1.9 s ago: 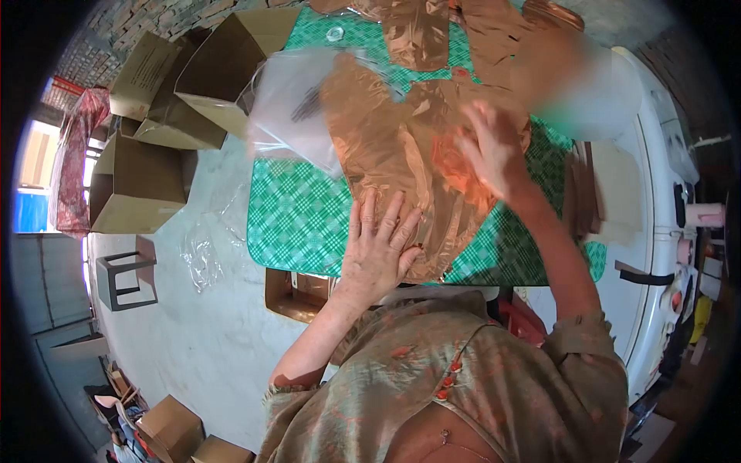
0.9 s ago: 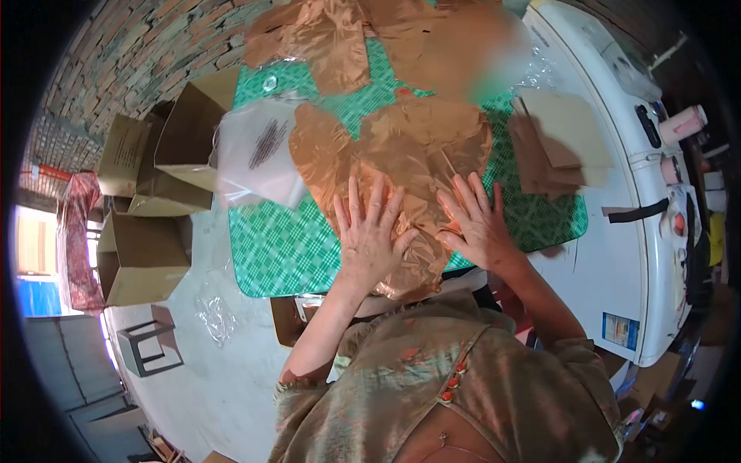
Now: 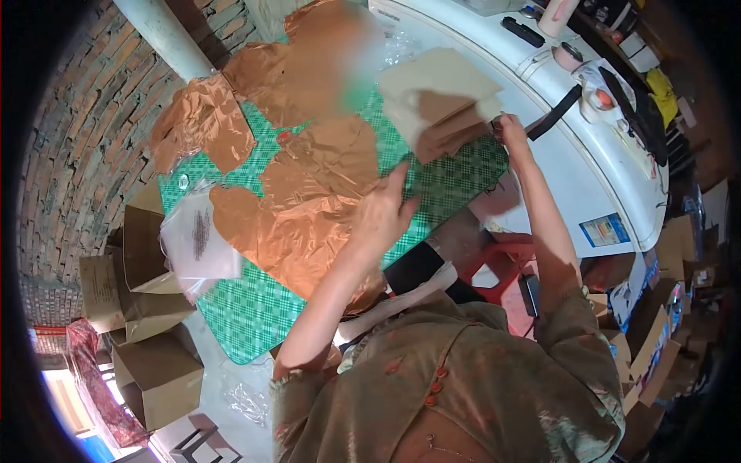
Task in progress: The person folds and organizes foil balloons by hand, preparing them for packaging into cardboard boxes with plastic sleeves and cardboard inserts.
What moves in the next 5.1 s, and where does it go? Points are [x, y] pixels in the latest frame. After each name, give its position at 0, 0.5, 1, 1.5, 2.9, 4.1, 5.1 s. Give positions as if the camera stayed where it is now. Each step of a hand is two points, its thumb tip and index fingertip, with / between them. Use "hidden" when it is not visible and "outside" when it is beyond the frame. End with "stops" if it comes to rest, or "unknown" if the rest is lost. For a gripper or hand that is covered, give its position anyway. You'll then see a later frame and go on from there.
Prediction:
stack of cardboard inserts: [442, 102] [439, 99] [437, 93] [433, 91] [428, 84] stops
copper foil balloon: [269, 79] [269, 79] [269, 79] [269, 79] [268, 79] [260, 89] [263, 94]
left hand: [416, 198]/[404, 161] [447, 143]/[405, 132] [452, 141]/[412, 120] [421, 119]/[390, 101] [326, 179]/[304, 155] stops
right hand: [502, 111]/[496, 115] [488, 96]/[474, 100] [488, 86]/[475, 87] [483, 88]/[472, 89] [287, 107]/[288, 81] [309, 87]/[320, 81] [326, 97]/[329, 96]

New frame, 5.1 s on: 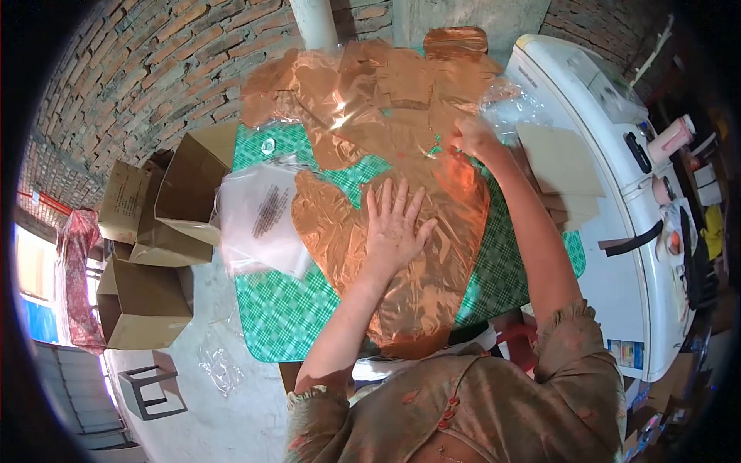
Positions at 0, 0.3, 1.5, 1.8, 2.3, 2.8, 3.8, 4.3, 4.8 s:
copper foil balloon: [399, 102] [401, 103] [384, 108] [387, 102] [380, 78] [395, 70] stops
right hand: [455, 136]/[457, 136] [450, 140]/[453, 136] [364, 77]/[358, 64] [363, 52]/[363, 53] [362, 48]/[368, 35] [451, 118]/[459, 117] [453, 82]/[459, 81] [444, 99]/[449, 98] [446, 105]/[462, 97]

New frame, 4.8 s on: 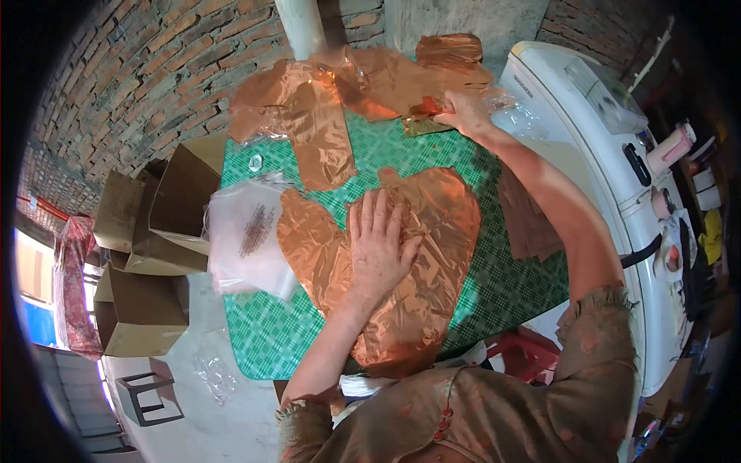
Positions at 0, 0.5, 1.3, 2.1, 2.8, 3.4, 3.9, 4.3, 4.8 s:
copper foil balloon: [442, 102] [435, 118] [434, 114] [439, 8] [348, 64] [275, 330] [379, 288] [395, 303] [412, 279]
left hand: [417, 236]/[400, 202] [432, 107]/[421, 85] [417, 86]/[414, 89] outside outside unknown
right hand: [436, 119]/[452, 111] [439, 117]/[452, 110] [456, 90]/[463, 81] [443, 90]/[448, 88] [391, 122]/[364, 87] [383, 189]/[380, 174] [402, 233]/[360, 217] [431, 177]/[433, 182] [416, 187]/[419, 186]

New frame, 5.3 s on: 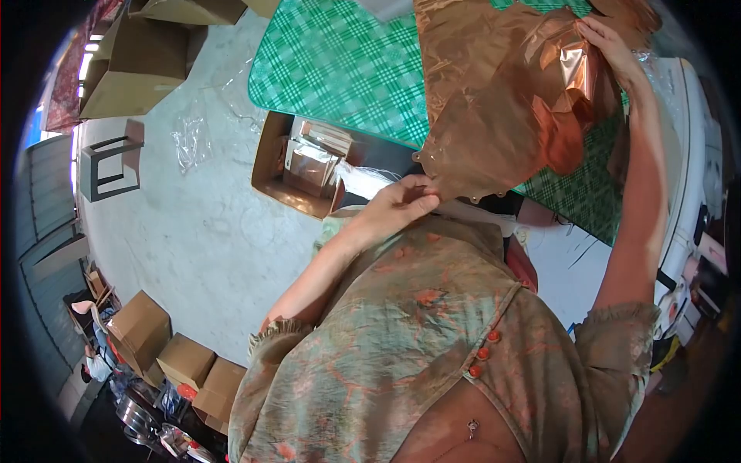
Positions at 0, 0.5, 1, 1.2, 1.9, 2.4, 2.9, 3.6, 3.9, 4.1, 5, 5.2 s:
copper foil balloon: [504, 106] [505, 102] [509, 91] [505, 92] [497, 102] [499, 100] [506, 105] [509, 88] [503, 86] [503, 76] [507, 60] [507, 60]
left hand: [431, 195]/[434, 192] [427, 177]/[433, 171] [434, 166]/[444, 169] [434, 166]/[441, 180] [424, 167]/[436, 170] [426, 159]/[437, 178] [443, 169]/[449, 194] [448, 161]/[458, 182] [442, 163]/[452, 182] [444, 152]/[455, 172] [445, 117]/[447, 145] [437, 110]/[450, 131]
right hand: [579, 25]/[570, 25] [564, 28]/[563, 33] [555, 25]/[557, 27] [551, 22]/[554, 25] [553, 21]/[558, 25] [552, 21]/[557, 24] [558, 25]/[563, 28] [555, 16]/[558, 3] [518, 12]/outside outside [491, 3]/outside [487, 111]/[484, 63]

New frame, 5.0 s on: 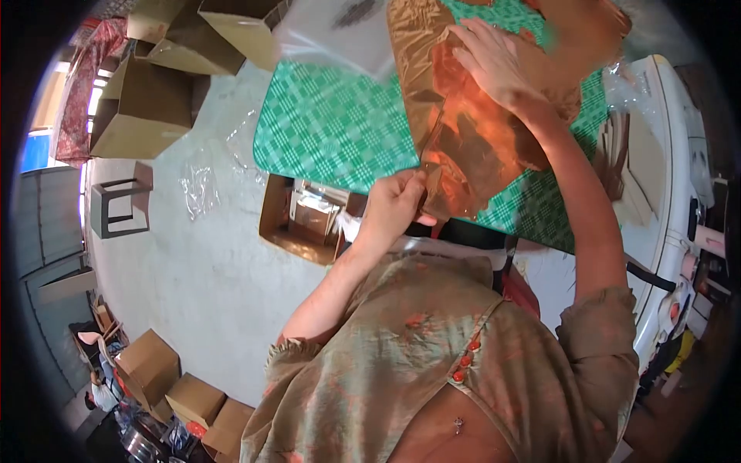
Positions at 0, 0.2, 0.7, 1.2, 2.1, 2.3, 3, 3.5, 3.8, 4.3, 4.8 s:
copper foil balloon: [475, 110] [474, 112] [475, 114] [473, 111] [474, 110] [473, 110] [472, 112] [471, 110] [476, 108] [490, 102] [483, 99]
left hand: [422, 172]/[427, 197] [415, 167]/[429, 184] [414, 174]/[425, 174] [418, 180]/[431, 176] [417, 174]/[433, 179] [418, 172]/[433, 179] [416, 175]/[430, 181] [418, 171]/[429, 180] [424, 172]/[432, 189] stops
right hand: [459, 54]/[453, 24] [460, 161]/[454, 117] [455, 210]/[449, 178] [463, 199]/[462, 186] [468, 205]/[464, 190] [467, 206]/[462, 190] [457, 210]/[450, 189] [457, 213]/[446, 191] [456, 216]/[448, 191] [533, 137]/[543, 115] [543, 108]/[542, 95]

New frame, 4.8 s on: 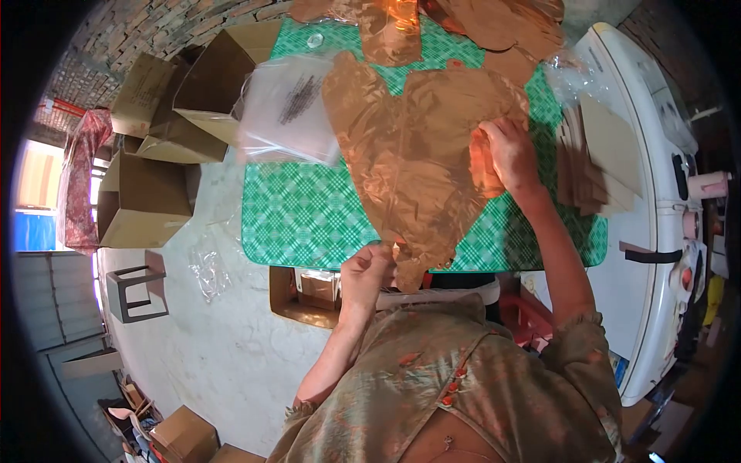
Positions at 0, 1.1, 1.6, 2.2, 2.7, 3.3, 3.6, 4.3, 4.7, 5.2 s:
copper foil balloon: [480, 21] [480, 21] [480, 21] [480, 21] [480, 21] [480, 21] [480, 21] outside outside outside
left hand: [386, 248]/[394, 254] [385, 243]/[394, 256] [385, 245]/[395, 255] [446, 194]/[439, 149] [444, 197]/[430, 150] [444, 198]/[432, 149] [443, 198]/[433, 148] [446, 197]/[435, 145] [444, 198]/[432, 150] [445, 198]/[431, 150]
right hand: [488, 139]/[483, 128] [449, 159]/[445, 137] [451, 159]/[443, 136] [451, 160]/[442, 135] [433, 149]/[429, 120] [490, 60]/[494, 43] [488, 60]/[493, 46] [438, 31]/[441, 14] [455, 1]/outside outside

